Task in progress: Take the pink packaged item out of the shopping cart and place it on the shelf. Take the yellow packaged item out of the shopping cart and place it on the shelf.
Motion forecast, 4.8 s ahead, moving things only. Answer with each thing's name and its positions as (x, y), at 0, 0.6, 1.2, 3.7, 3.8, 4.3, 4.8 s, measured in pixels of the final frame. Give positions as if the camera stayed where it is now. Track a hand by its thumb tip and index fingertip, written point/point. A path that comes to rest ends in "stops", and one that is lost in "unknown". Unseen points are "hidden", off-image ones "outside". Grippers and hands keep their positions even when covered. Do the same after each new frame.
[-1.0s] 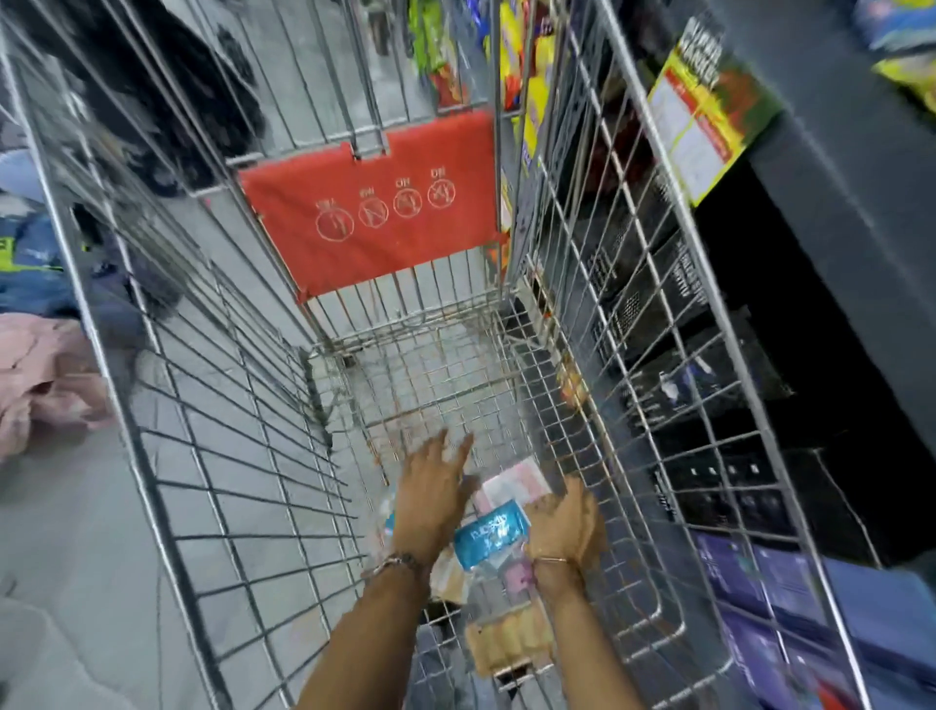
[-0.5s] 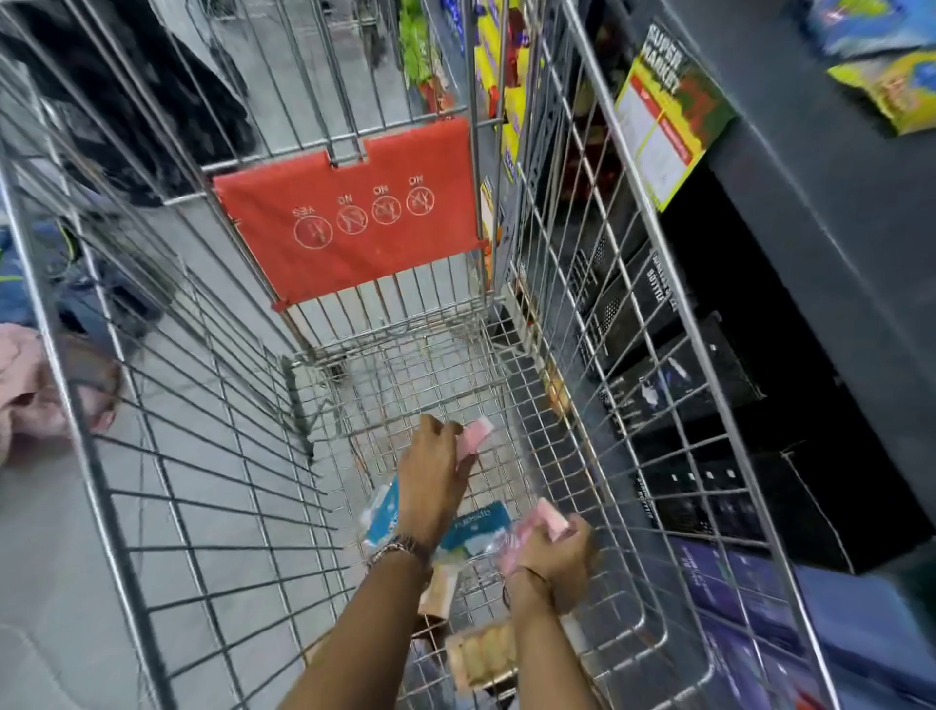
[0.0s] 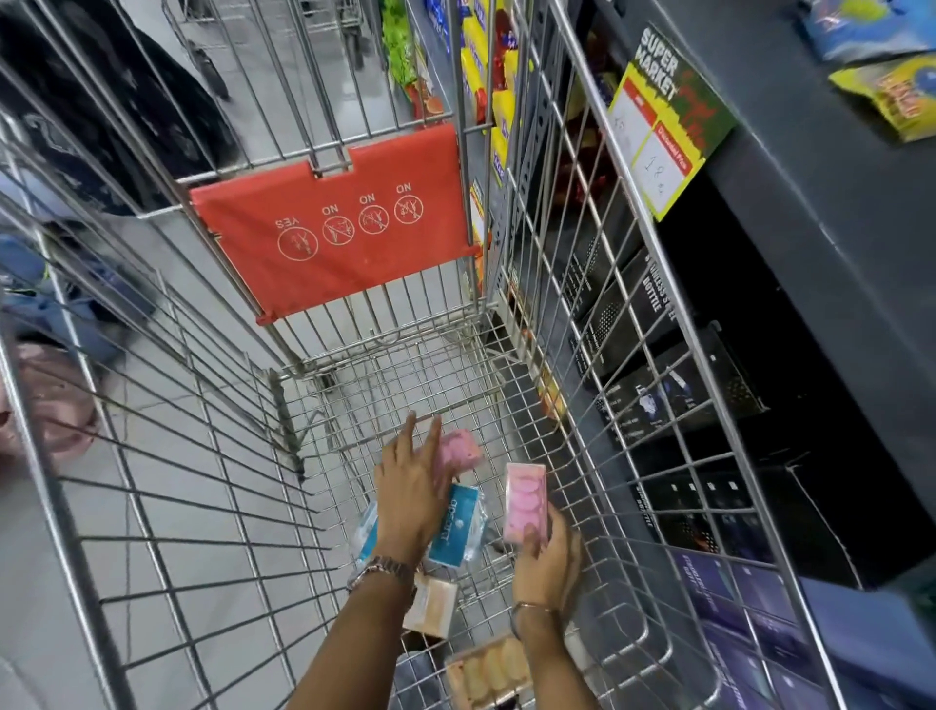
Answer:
pink eraser pack: (458, 452) (450, 438) (681, 80) hidden hidden hidden hidden
pink eraser pack: (525, 504) (512, 463) (822, 351) hidden hidden hidden hidden
yellow biscuit-shaped eraser pack: (430, 606) (430, 606) hidden (436, 625) (445, 612) (503, 547) (473, 519)
yellow biscuit-shaped eraser pack: (490, 672) (490, 672) hidden (481, 679) (492, 656) (543, 564) (538, 559)
left hand: (457, 462)/(435, 417) (462, 461)/(437, 425) (736, 20)/(675, 22) (427, 612)/(441, 553) (451, 585)/(446, 530) (497, 563)/(496, 498) (498, 543)/(441, 487)
right hand: (522, 529)/(542, 509) (506, 478)/(528, 483) outside (515, 616)/(503, 588) (530, 611)/(521, 579) (554, 582)/(574, 559) (533, 575)/(554, 563)

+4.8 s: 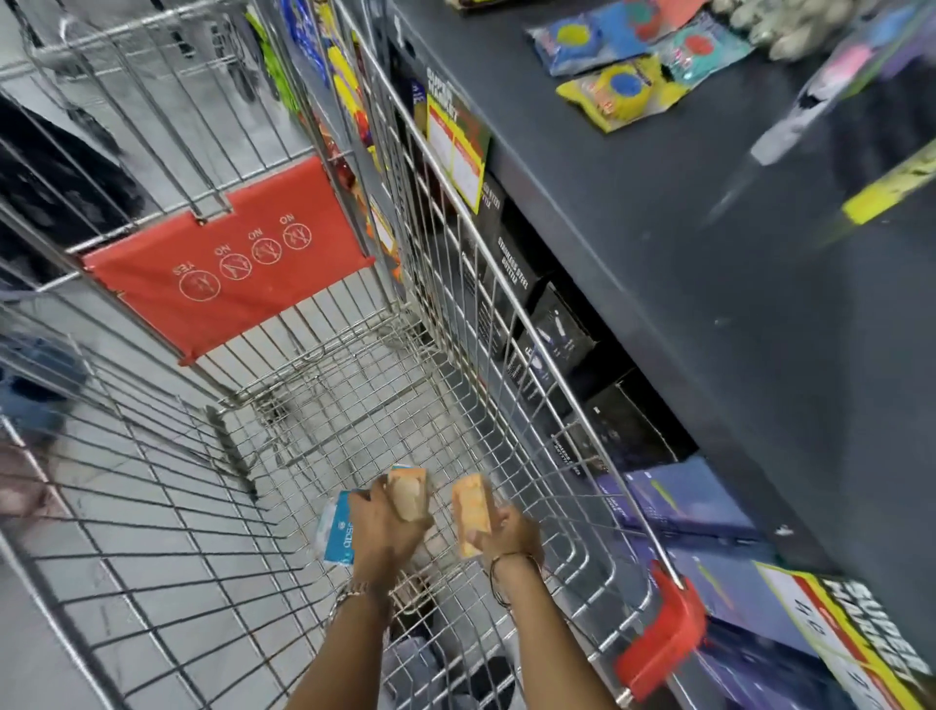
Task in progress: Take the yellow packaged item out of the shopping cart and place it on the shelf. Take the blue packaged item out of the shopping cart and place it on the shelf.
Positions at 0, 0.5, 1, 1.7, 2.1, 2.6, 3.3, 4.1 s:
yellow biscuit-shaped eraser pack: (408, 492) (396, 188) outside outside outside stops
yellow biscuit-shaped eraser pack: (471, 512) (517, 259) outside outside outside stops
blue Apsara packet: (338, 528) (338, 528) (338, 528) (338, 528) (338, 528) (338, 528) (344, 500) (351, 495)
left hand: (435, 508)/(380, 473) (473, 220)/(336, 127) outside outside (461, 315)/(459, 282) (338, 494)/(321, 467) (340, 506)/(321, 498) (373, 505)/(325, 491)
right hand: (471, 527)/(490, 515) (520, 322)/(561, 295) outside outside (532, 376)/(567, 354) (405, 497)/(430, 473) (400, 517)/(420, 501) (429, 513)/(438, 472)

